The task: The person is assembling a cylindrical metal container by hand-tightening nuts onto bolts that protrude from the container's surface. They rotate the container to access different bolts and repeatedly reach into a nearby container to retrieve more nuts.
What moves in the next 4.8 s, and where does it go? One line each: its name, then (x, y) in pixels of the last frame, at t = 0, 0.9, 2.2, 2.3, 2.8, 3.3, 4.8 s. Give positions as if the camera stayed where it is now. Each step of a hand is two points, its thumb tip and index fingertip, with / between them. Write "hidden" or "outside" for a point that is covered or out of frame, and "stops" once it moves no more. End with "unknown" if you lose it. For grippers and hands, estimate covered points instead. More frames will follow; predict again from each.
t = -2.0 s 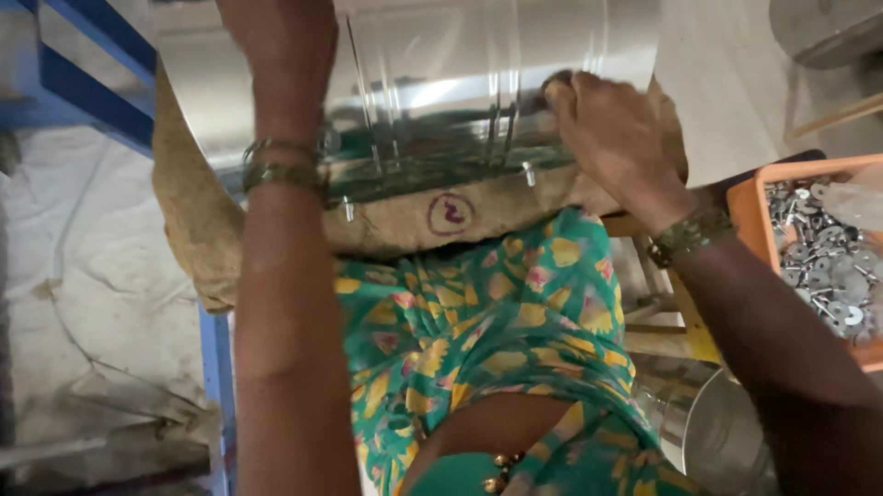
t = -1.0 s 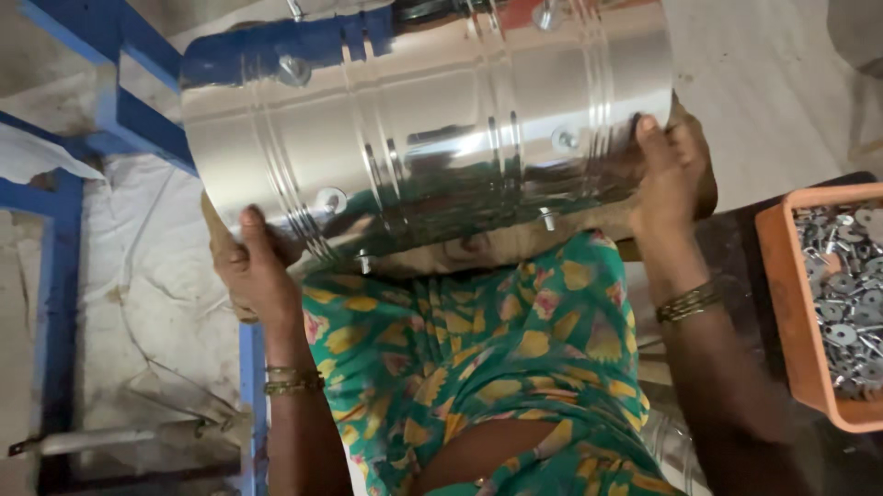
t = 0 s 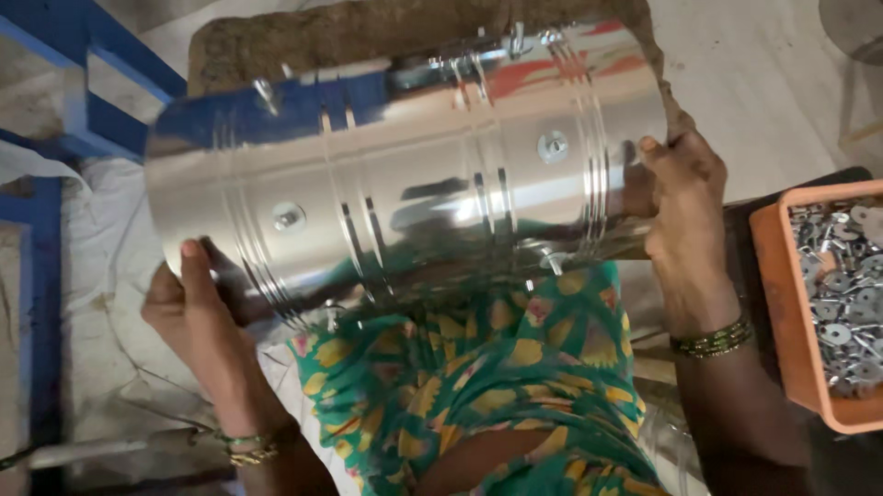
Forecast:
shiny ribbed steel cylinder with bolts: (411, 179) (410, 163) (415, 141) (416, 142) (409, 140) (425, 128) (430, 139)
left hand: (192, 250)/(206, 293) (191, 188)/(224, 202) (190, 117)/(210, 159) (191, 119)/(210, 159) (193, 113)/(211, 143) (187, 93)/(193, 131) (218, 125)/(220, 153)
right hand: (659, 134)/(656, 124) (563, 243)/(581, 260) (567, 177)/(582, 216) (566, 175)/(572, 214) (564, 182)/(581, 189) (576, 177)/(565, 153) (567, 128)/(588, 128)

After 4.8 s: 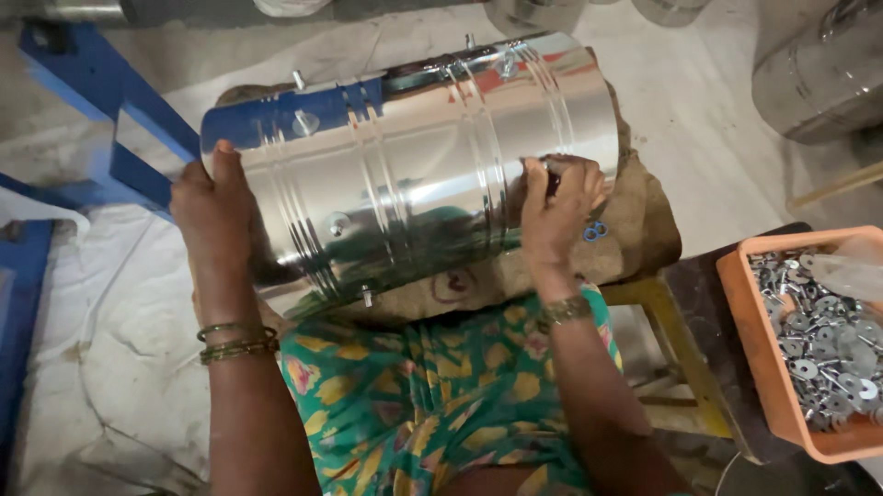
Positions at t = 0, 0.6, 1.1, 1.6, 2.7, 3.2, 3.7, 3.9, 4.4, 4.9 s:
shiny ribbed steel cylinder with bolts: (414, 168) (420, 203) (419, 193) (416, 181) (397, 176) (403, 161) (397, 156) (400, 152) (416, 164) (416, 180)
left hand: (226, 142)/(224, 169) (267, 337)/(292, 342) (239, 232)/(235, 238) (231, 195)/(233, 211) (214, 149)/(204, 190) (226, 126)/(208, 165) (230, 115)/(217, 135) (228, 106)/(214, 132) (237, 150)/(230, 158) (240, 291)/(266, 281)
right hand: (530, 161)/(548, 162) (608, 205)/(601, 212) (611, 168)/(618, 147) (584, 234)/(588, 199) (521, 207)/(532, 202) (538, 196)/(554, 187) (541, 185)/(562, 188) (541, 173)/(557, 179) (586, 168)/(592, 206) (632, 173)/(626, 163)

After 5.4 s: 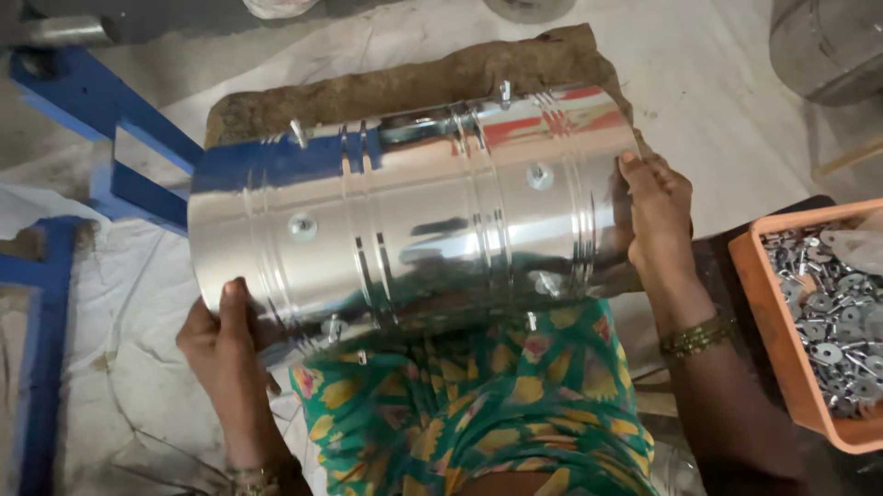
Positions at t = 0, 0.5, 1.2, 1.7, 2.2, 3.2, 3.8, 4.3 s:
shiny ribbed steel cylinder with bolts: (417, 223) (414, 194) (413, 190) (408, 198) (409, 198) (422, 237) (415, 240) (426, 206)
left hand: (229, 283)/(248, 298) (217, 206)/(225, 246) (219, 190)/(225, 230) (215, 195)/(213, 199) (226, 194)/(180, 147) (265, 350)/(288, 344) (203, 319)/(226, 322) (256, 232)/(219, 230)
right hand: (627, 154)/(618, 163) (569, 245)/(555, 213) (541, 211)/(548, 202) (527, 198)/(548, 196) (545, 199)/(572, 191) (671, 253)/(662, 236) (650, 183)/(638, 177) (613, 183)/(618, 143)

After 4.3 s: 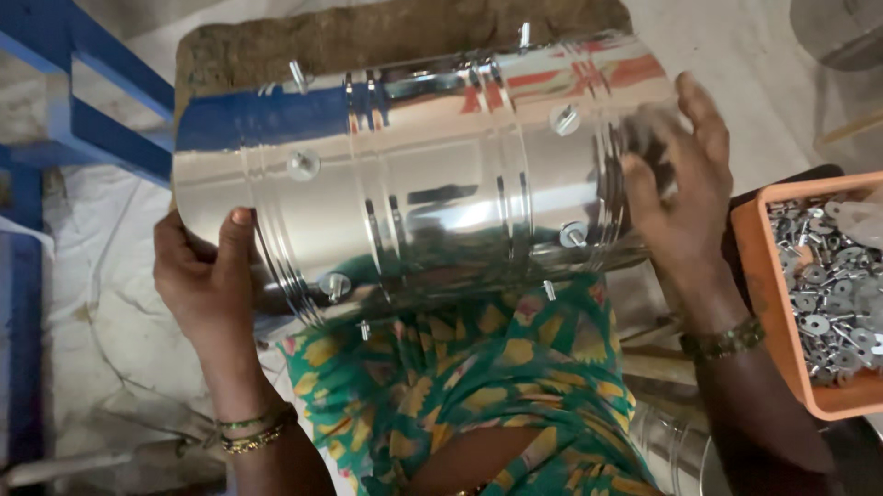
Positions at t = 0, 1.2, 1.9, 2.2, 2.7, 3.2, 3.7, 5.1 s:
shiny ribbed steel cylinder with bolts: (428, 182) (416, 178) (410, 180) (402, 182) (399, 182) (422, 183) (438, 214) (418, 172)
left hand: (242, 212)/(201, 208) (233, 195)/(195, 196) (232, 183)/(194, 186) (228, 187)/(190, 186) (232, 188)/(183, 177) (257, 326)/(281, 332) (249, 302)/(257, 308) (220, 178)/(218, 177)
right hand: (631, 164)/(642, 120) (586, 214)/(564, 203) (588, 217)/(594, 205) (586, 217)/(600, 205) (575, 194)/(593, 238) (686, 223)/(670, 230) (690, 199)/(676, 184) (559, 169)/(580, 170)

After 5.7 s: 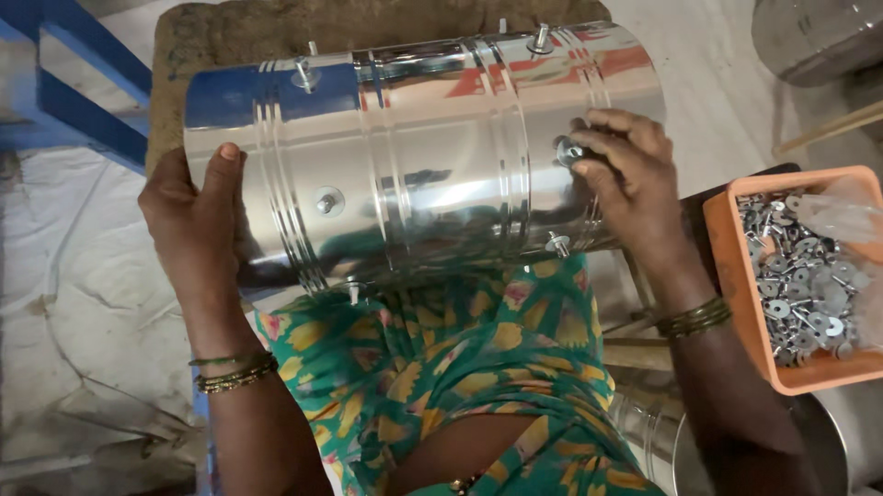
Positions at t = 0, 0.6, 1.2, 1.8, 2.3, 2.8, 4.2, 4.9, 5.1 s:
shiny ribbed steel cylinder with bolts: (425, 158) (422, 153) (429, 168) (420, 178) (416, 153) (408, 149) (406, 164) stops
left hand: (229, 149)/(226, 158) (224, 146)/(218, 143) (242, 298)/(251, 280) (208, 213)/(217, 226) (195, 181)/(205, 197) (187, 184)/(200, 205) (193, 193)/(203, 199) (195, 186)/(200, 211) (202, 188)/(207, 211)
right hand: (577, 163)/(575, 135) (558, 158)/(570, 146) (634, 220)/(634, 211) (631, 152)/(635, 125) (550, 169)/(544, 145) (539, 147)/(566, 145) (549, 161)/(546, 142) (531, 144)/(564, 147) (546, 160)/(554, 135)

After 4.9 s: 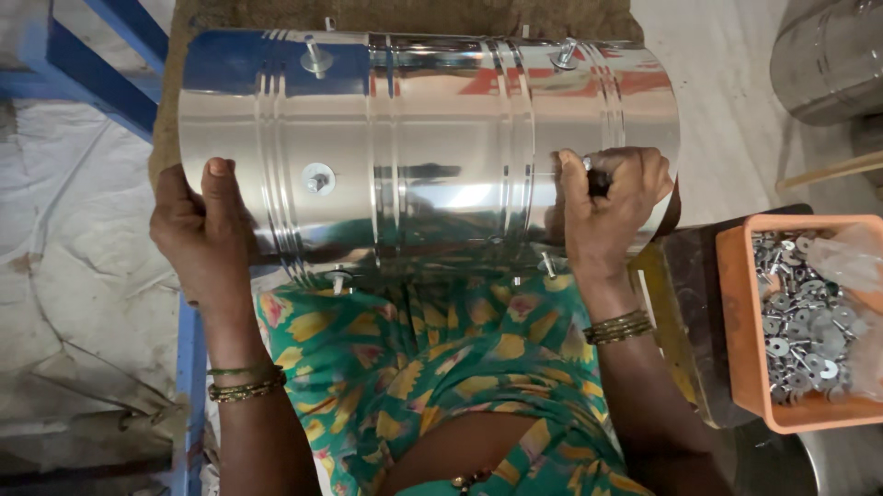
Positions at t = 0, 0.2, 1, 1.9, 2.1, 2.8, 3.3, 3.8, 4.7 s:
shiny ribbed steel cylinder with bolts: (430, 157) (431, 155) (437, 166) (454, 188) (444, 171) (439, 148) (448, 169) (455, 182) (457, 150)
left hand: (215, 156)/(216, 181) (222, 159)/(223, 182) (219, 207)/(218, 206) (255, 233)/(237, 230) (248, 194)/(220, 189) (244, 176)/(221, 170) (244, 249)/(245, 240) (254, 291)/(263, 285) (266, 234)/(259, 214)
right hand: (557, 159)/(591, 166) (571, 177)/(583, 153) (590, 195)/(606, 168) (669, 188)/(687, 153) (639, 184)/(676, 135) (575, 167)/(581, 155) (608, 215)/(654, 179) (653, 254)/(637, 253) (595, 165)/(593, 131)

